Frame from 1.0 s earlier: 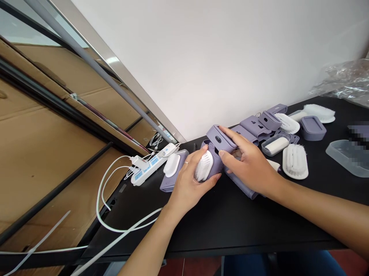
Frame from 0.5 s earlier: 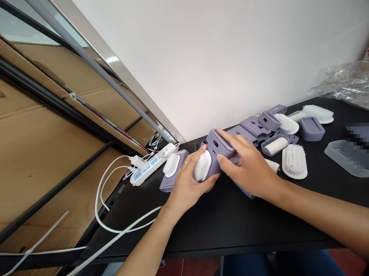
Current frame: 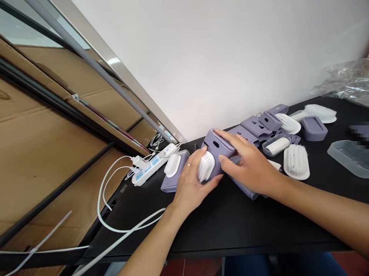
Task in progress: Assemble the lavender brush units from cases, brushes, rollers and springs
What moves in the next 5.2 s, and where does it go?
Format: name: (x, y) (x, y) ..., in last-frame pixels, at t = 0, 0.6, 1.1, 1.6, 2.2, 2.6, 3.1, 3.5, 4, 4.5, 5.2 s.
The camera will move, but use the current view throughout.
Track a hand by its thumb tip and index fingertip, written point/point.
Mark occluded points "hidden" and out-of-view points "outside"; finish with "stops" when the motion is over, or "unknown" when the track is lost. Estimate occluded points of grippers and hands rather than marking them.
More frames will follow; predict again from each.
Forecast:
lavender case with white brush attached: (210, 165) (211, 174) (203, 182) (190, 188) (192, 187) (192, 188) (215, 182) (199, 172) (210, 174) (212, 175) (191, 163)
lavender end cap: (219, 144) (210, 147) (197, 165) (188, 170) (188, 171) (187, 172) (212, 154) (211, 157) (216, 171) (213, 174) (186, 138)
left hand: (217, 174)/(205, 146) (186, 168)/(188, 143) unknown
right hand: (221, 158)/(214, 130) (216, 164)/(213, 135) (212, 172)/(201, 158) (210, 181)/(196, 152) (209, 181)/(198, 155) (208, 182)/(195, 156) (215, 158)/(219, 147) (213, 168)/(206, 147) (217, 181)/(208, 159) (214, 191)/(200, 154) (215, 187)/(199, 159)

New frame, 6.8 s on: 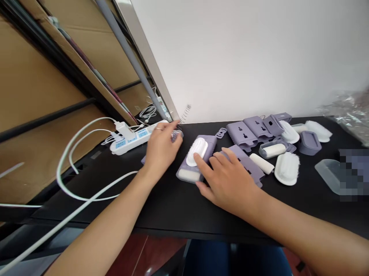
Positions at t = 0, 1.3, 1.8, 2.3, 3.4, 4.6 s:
lavender case with white brush attached: (197, 158) (171, 155) stops
lavender end cap: (207, 140) (200, 138) (200, 138) (200, 138) (200, 138) hidden
metal coil spring: (183, 118) (180, 110) (192, 116) (232, 137) hidden (258, 160)
lavender ribbed case with keyhole slots: (247, 164) (247, 164) (247, 164) (247, 164) (241, 176) (198, 132)
white roller: (262, 163) (262, 163) hidden hidden (263, 163) (231, 126)
left hand: (179, 134)/(180, 122) (193, 138)/(188, 123) (197, 141)/(194, 128) (214, 160)/(221, 145) (247, 175)/(248, 163) (184, 115)/(197, 120)
right hand: (198, 181)/(194, 154) (197, 176)/(200, 170) (220, 153)/(232, 155) (224, 126)/(221, 139) (253, 162)/(263, 164) (238, 121)/(241, 135)

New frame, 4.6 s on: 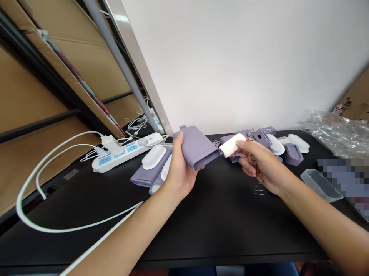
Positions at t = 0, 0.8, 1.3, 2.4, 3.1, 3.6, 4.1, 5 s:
metal coil spring: (256, 175) (251, 168) (249, 168) (246, 163) (239, 156) (241, 155) (254, 181) (253, 140)
lavender ribbed case with keyhole slots: (196, 147) (202, 140) (202, 140) (204, 142) (196, 143) (194, 144) (196, 144) (198, 150)
white roller: (232, 146) (228, 151) (228, 152) (229, 156) (218, 160) (211, 169) (214, 167) hidden
left hand: (182, 131)/(194, 135) (199, 134)/(201, 128) (199, 134)/(202, 130) (201, 136)/(205, 131) (184, 126)/(193, 128) (179, 125)/(194, 129) (183, 127)/(195, 131) (209, 143)/(192, 132)
right hand: (235, 138)/(238, 150) (228, 144)/(234, 154) (228, 146)/(229, 153) (222, 151)/(232, 155) (220, 160)/(226, 160) (228, 153)/(231, 160) (224, 149)/(223, 165) (250, 139)/(246, 134)

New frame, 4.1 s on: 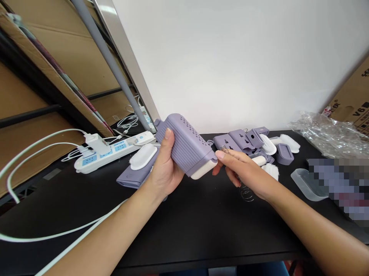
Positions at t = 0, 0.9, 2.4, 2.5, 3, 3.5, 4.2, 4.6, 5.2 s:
metal coil spring: (243, 182) (245, 140) (243, 164) (242, 159) (238, 131) (236, 139) (265, 135) (230, 140) (233, 149)
lavender ribbed case with keyhole slots: (186, 144) (189, 151) (182, 144) (185, 144) (216, 166) (210, 173) stops
small lavender slotted plate: (210, 143) (210, 143) (199, 168) (202, 170) hidden hidden (197, 144) (194, 141) (200, 143)
left hand: (170, 126)/(185, 131) (200, 144)/(183, 132) (188, 139)/(181, 129) (191, 142)/(188, 136) (218, 173)/(217, 177) (204, 146)/(207, 161) (203, 142)/(201, 143) (204, 143)/(199, 138) (207, 151)/(200, 132)
right hand: (214, 150)/(213, 166) (242, 139)/(239, 134) (211, 169)/(209, 171) (214, 168)/(210, 170) (232, 133)/(232, 135) (229, 136)/(224, 134) (248, 125)/(231, 140) (227, 128)/(226, 140) (211, 151)/(209, 143)

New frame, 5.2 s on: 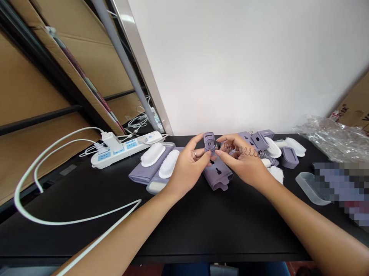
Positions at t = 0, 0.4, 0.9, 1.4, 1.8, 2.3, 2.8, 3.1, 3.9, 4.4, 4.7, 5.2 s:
metal coil spring: (239, 150) (243, 148) (244, 149) (245, 153) (245, 153) (246, 153) (244, 152) (239, 156) (255, 120) (242, 128) (241, 130) (238, 129)
small lavender slotted plate: (209, 143) (210, 143) (212, 144) (214, 144) (214, 145) (215, 146) (213, 146) (212, 147) (229, 141) (235, 146) stops
left hand: (214, 150)/(208, 133) (214, 151)/(206, 130) (216, 153)/(210, 132) (217, 155)/(212, 133) (218, 154)/(212, 133) (218, 155)/(213, 134) (215, 152)/(212, 136) (213, 151)/(213, 137) (210, 143)/(214, 140) (213, 149)/(216, 147) (211, 150)/(215, 148) (223, 168)/(228, 167)
right hand: (218, 151)/(217, 143) (216, 150)/(218, 144) (218, 150)/(218, 144) (218, 151)/(219, 143) (219, 149)/(220, 142) (219, 150)/(219, 143) (217, 153)/(218, 146) (216, 156)/(215, 147) (233, 134)/(234, 134) (234, 144)/(235, 139) (238, 134)/(242, 131) (260, 162)/(269, 169)

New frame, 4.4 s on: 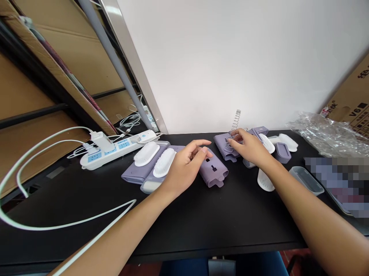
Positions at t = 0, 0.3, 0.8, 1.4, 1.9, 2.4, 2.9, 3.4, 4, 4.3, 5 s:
lavender ribbed case with keyhole slots: (212, 168) (212, 168) (215, 167) (212, 167) (210, 162) (207, 156) (193, 145) (200, 149) (210, 156) (210, 155) (196, 154)
white roller: hidden hidden (206, 149) (205, 149) (204, 145) (197, 135) (188, 123) (194, 126) (202, 130) (201, 128) (195, 133)
white oval brush head: (265, 180) (265, 180) (268, 176) (242, 188) (244, 196) (236, 188) (228, 181) (224, 153) (228, 154) (227, 154) (206, 154)
left hand: (207, 147)/(211, 144) (205, 147)/(209, 145) (217, 165)/(223, 164) (200, 144)/(202, 142) (196, 143)/(192, 137) (202, 141)/(210, 148) (186, 133)/(200, 136) unknown
right hand: (229, 141)/(230, 137) (232, 131)/(236, 128) (254, 158)/(263, 164) (232, 185)/(229, 171) (223, 171)/(216, 151) (214, 165)/(209, 143) (224, 185)/(217, 169) (219, 144)/(219, 138) (228, 144)/(223, 136) (226, 147)/(223, 137) (203, 177)/(202, 140)

